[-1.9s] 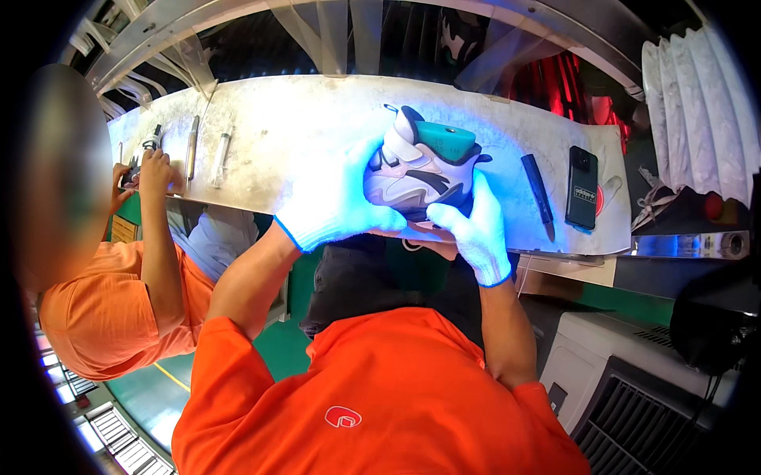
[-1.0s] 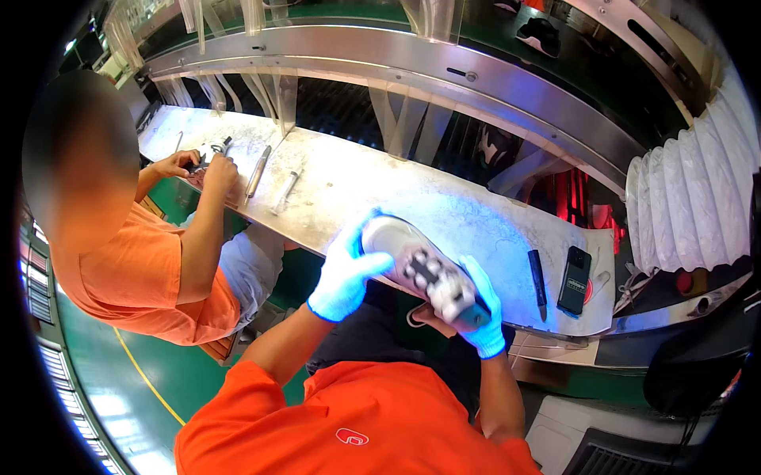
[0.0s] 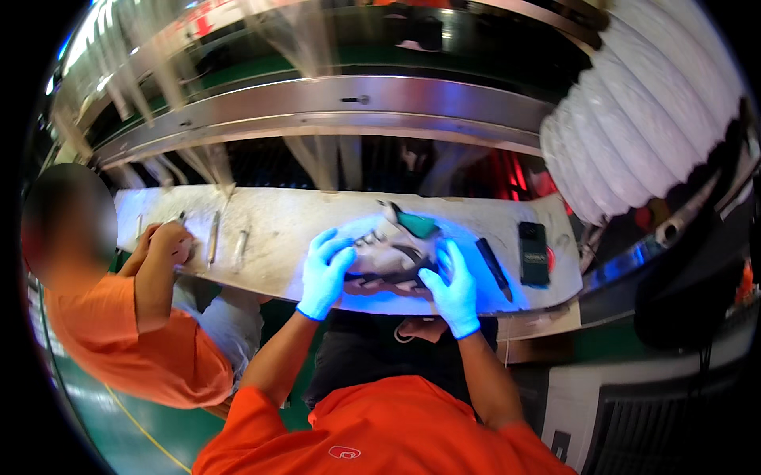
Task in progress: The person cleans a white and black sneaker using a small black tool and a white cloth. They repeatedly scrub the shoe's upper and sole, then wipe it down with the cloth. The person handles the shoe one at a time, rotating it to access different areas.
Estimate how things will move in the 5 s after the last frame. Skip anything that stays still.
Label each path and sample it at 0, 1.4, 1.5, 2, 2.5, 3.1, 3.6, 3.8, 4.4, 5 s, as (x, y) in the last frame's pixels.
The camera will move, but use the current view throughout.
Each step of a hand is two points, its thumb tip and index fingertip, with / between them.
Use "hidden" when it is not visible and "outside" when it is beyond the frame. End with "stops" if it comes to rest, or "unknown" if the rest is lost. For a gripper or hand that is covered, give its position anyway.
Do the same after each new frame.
white and black sneaker with teal last: (392, 253) (399, 236) (401, 235) (392, 252) (382, 265) (386, 259) (458, 199) (484, 13) hidden hidden
black-handled knife tool: (493, 267) (446, 271) (450, 273) (480, 277) stops
left hand: (350, 254)/(347, 243) (379, 263)/(367, 220) (380, 261)/(370, 218) (359, 283)/(356, 244) (341, 283)/(321, 231) (329, 267)/(320, 238) (357, 269)/(345, 247) (358, 270)/(347, 253) (348, 269)/(338, 253) (347, 277)/(340, 263)
right hand: (421, 274)/(447, 240) (439, 271)/(445, 278) (442, 275)/(447, 281) (426, 264)/(430, 244) (405, 283)/(402, 267) (415, 278)/(409, 267) (485, 248)/(485, 232) (506, 60)/(518, 48) outside (497, 168)/(519, 163)

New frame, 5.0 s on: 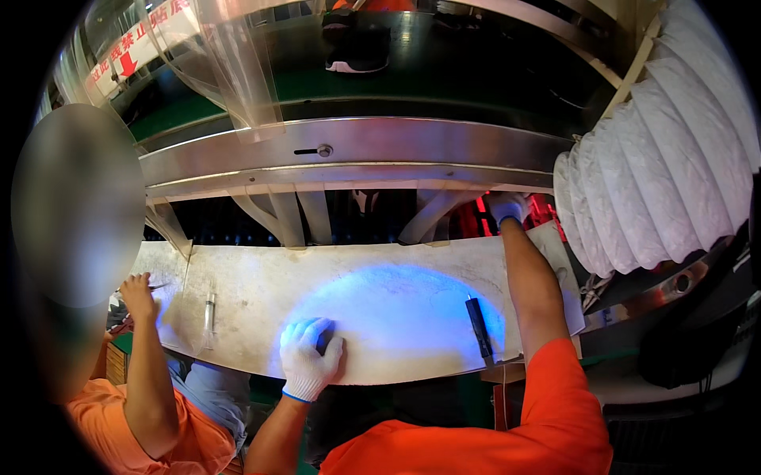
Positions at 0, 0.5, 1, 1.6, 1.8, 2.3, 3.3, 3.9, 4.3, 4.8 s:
white sneaker upper with teal last: hidden (466, 214) (347, 317) (349, 322) (356, 321) (356, 336) (388, 346) (428, 374) (428, 388) (421, 391)
black shoe sole with pink tread: hidden hidden hidden hidden hidden (419, 343) (441, 394) (446, 414) (435, 439) (432, 443)
left hand: (337, 339)/(328, 325) (340, 328)/(330, 309) (373, 348)/(355, 308) (371, 350)/(348, 314) (378, 349)/(356, 311) (371, 359)/(332, 326) (388, 387)/(383, 340) (418, 406)/(421, 403) (436, 447)/(415, 436) (428, 446)/(410, 444)
right hand: (488, 191)/(511, 182) (493, 210)/(494, 214) (468, 164)/(501, 118) (503, 72)/(513, 63) (522, 68)/(535, 73) (434, 393)/(430, 388) (439, 415)/(449, 404) (462, 413)/(467, 391) (435, 438)/(454, 427) (428, 440)/(444, 438)

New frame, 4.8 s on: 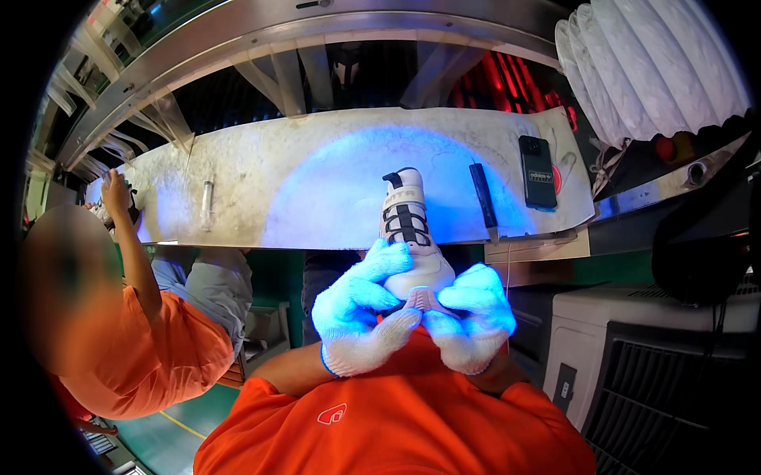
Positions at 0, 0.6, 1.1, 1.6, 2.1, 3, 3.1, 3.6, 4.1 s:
white sneaker upper with teal last: (410, 237) (411, 236) (413, 231) (409, 222) (398, 216) (387, 223) (388, 220) (382, 213) (374, 206)
black shoe sole with pink tread: (422, 305) (420, 307) (404, 311) (382, 292) (371, 276) (372, 274) (373, 275) (365, 265) (355, 253)
left hand: (418, 311)/(398, 308) (408, 312)/(386, 297) (382, 300)/(392, 267) (362, 299)/(366, 247) (348, 285)/(355, 234) (353, 265)/(345, 224) (354, 267)/(346, 225) (345, 261)/(340, 224) (352, 259)/(340, 209)
right hand: (419, 304)/(436, 297) (415, 308)/(432, 279) (386, 307)/(420, 253) (369, 293)/(410, 233) (355, 277)/(396, 233) (357, 291)/(398, 252) (358, 295)/(397, 256) (357, 276)/(394, 232) (348, 268)/(382, 222)

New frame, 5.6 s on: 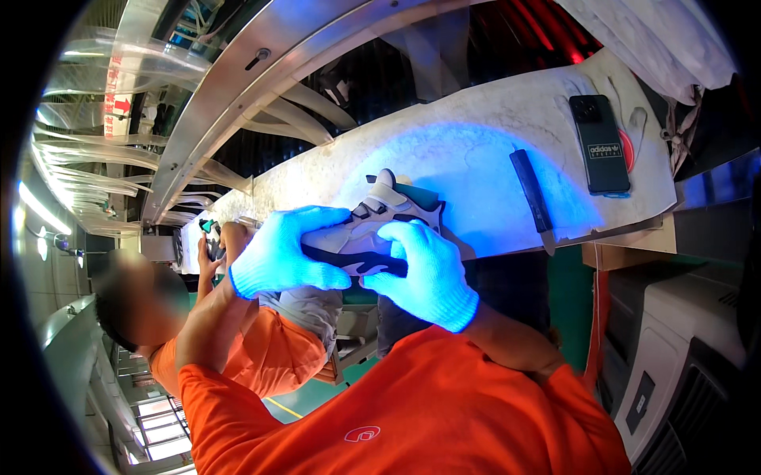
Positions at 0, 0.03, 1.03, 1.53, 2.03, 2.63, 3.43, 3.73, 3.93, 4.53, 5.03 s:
white sneaker upper with teal last: (380, 221) (381, 222) (381, 219) (382, 242) (376, 245) (380, 236) (420, 214) (422, 199) (429, 188) (379, 276) (375, 276)
black shoe sole with pink tread: (365, 264) (365, 264) (360, 268) (372, 280) (370, 283) (365, 282) (415, 267) (438, 254) (452, 243) (377, 326) (371, 349)
left hand: (345, 285)/(344, 217) (348, 284)/(345, 217) (370, 263)/(361, 213) (355, 300)/(348, 255) (347, 289)/(338, 234) (386, 277)/(351, 236) (386, 334)/(391, 256) (433, 307)/(425, 267) (436, 306)/(438, 267) (416, 357)/(391, 315) (379, 367)/(373, 359)
right hand: (368, 279)/(386, 233) (367, 278)/(386, 232) (373, 273)/(396, 215) (389, 299)/(412, 264) (381, 294)/(406, 252) (373, 289)/(391, 250) (441, 296)/(465, 234) (457, 293)/(473, 238) (466, 296)/(484, 251) (344, 337)/(362, 287) (345, 359)/(358, 308)

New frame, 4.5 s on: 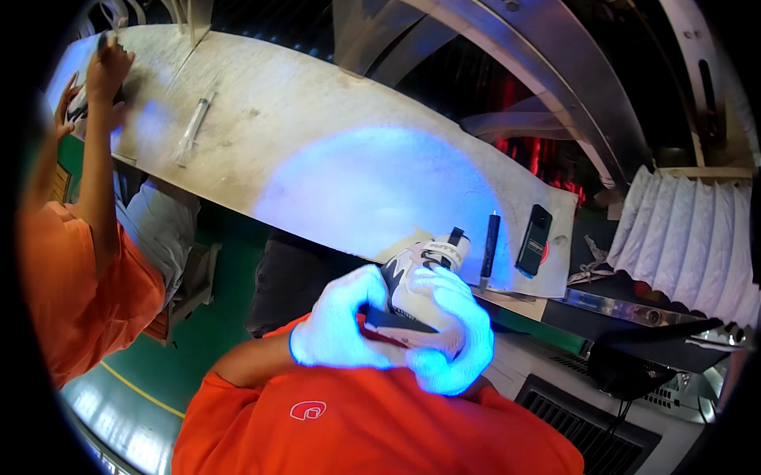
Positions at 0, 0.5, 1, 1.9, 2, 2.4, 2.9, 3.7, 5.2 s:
white sneaker upper with teal last: (419, 275) (418, 276) (448, 284) (437, 293) (440, 292) (451, 286) (424, 225) stops
black shoe sole with pink tread: (398, 327) (420, 351) (463, 363) (420, 340) (426, 343) (447, 333) (436, 288) (420, 267) (409, 261)
left hand: (403, 357)/(381, 310) (388, 369)/(404, 363) (452, 375)/(455, 352) (417, 346)/(400, 309) (427, 355)/(415, 326) (444, 356)/(431, 319) (443, 295)/(438, 260) (396, 272)/(408, 247) (377, 190)/(385, 159)
right hand: (416, 344)/(440, 290) (404, 369)/(426, 311) (433, 376)/(458, 339) (427, 367)/(467, 327) (428, 367)/(472, 328) (466, 364)/(497, 328) (430, 301)/(454, 256) (429, 289)/(452, 249) (469, 261)/(483, 244)

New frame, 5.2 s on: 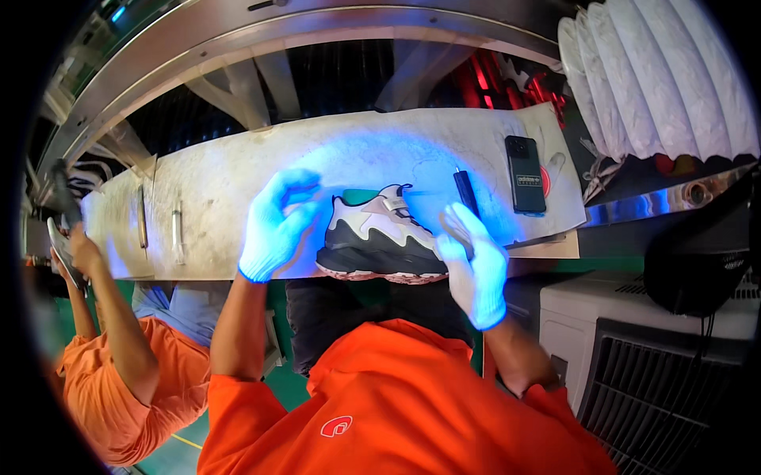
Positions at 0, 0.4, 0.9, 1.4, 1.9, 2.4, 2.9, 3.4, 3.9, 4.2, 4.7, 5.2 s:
white sneaker upper with teal last: (378, 226) (355, 188) (392, 191) (400, 218) (390, 233) (398, 234) (441, 234) (468, 248) (420, 246) (383, 246) (319, 244) (320, 237)
black shoe sole with pink tread: (378, 261) (372, 229) (439, 198) (453, 215) (446, 229) (444, 235) (484, 229) (488, 242) (474, 286) (419, 297) (332, 284) (332, 279)
black-handled knife tool: (467, 198) (467, 198) (467, 198) (467, 198) (467, 198) (467, 198) (467, 198) (467, 198) (467, 198) (467, 198) (443, 196) (395, 199)
left hand: (318, 212)/(314, 183) (324, 228)/(341, 167) (396, 237)/(365, 174) (391, 253)/(376, 174) (383, 273)/(374, 191) (384, 272)/(389, 192) (412, 260)/(398, 204) (437, 276)/(436, 237) (462, 333)/(458, 302) (393, 317)/(347, 183) (317, 313)/(270, 217) (329, 311)/(282, 225)
right hand: (440, 235)/(453, 210) (437, 145)/(409, 156) (461, 224)/(448, 121) (485, 292)/(471, 139) (430, 228)/(429, 188) (425, 268)/(442, 184) (520, 279)/(483, 147) (486, 262)/(483, 176) (493, 280)/(469, 225) (446, 342)/(459, 219) (427, 190)/(450, 164) (416, 144)/(400, 155)

